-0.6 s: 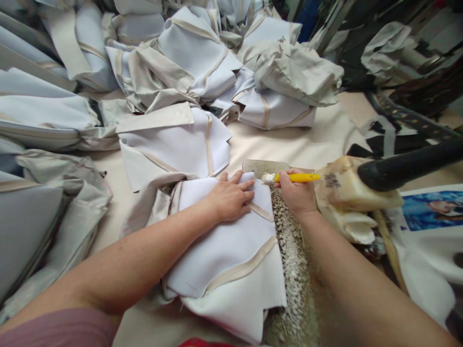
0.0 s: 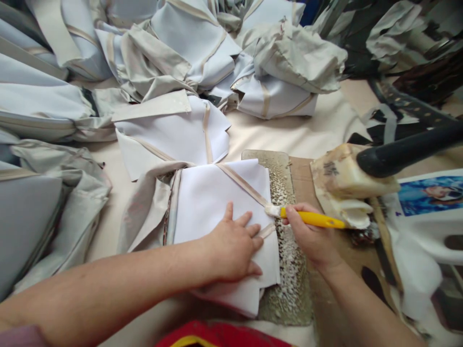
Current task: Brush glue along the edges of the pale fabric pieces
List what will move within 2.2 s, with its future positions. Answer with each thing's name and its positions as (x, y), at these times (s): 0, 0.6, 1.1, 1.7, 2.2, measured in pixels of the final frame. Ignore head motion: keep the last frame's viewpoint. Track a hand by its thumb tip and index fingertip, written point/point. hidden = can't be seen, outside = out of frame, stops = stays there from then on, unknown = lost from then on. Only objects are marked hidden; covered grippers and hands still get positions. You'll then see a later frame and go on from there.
yellow-handled glue brush: (305, 217) (300, 227) (309, 258) (325, 314) (322, 318)
right hand: (288, 208)/(287, 216) (284, 219)/(285, 230) (288, 245)/(289, 259) (300, 291)/(301, 309) (307, 307)/(302, 312)

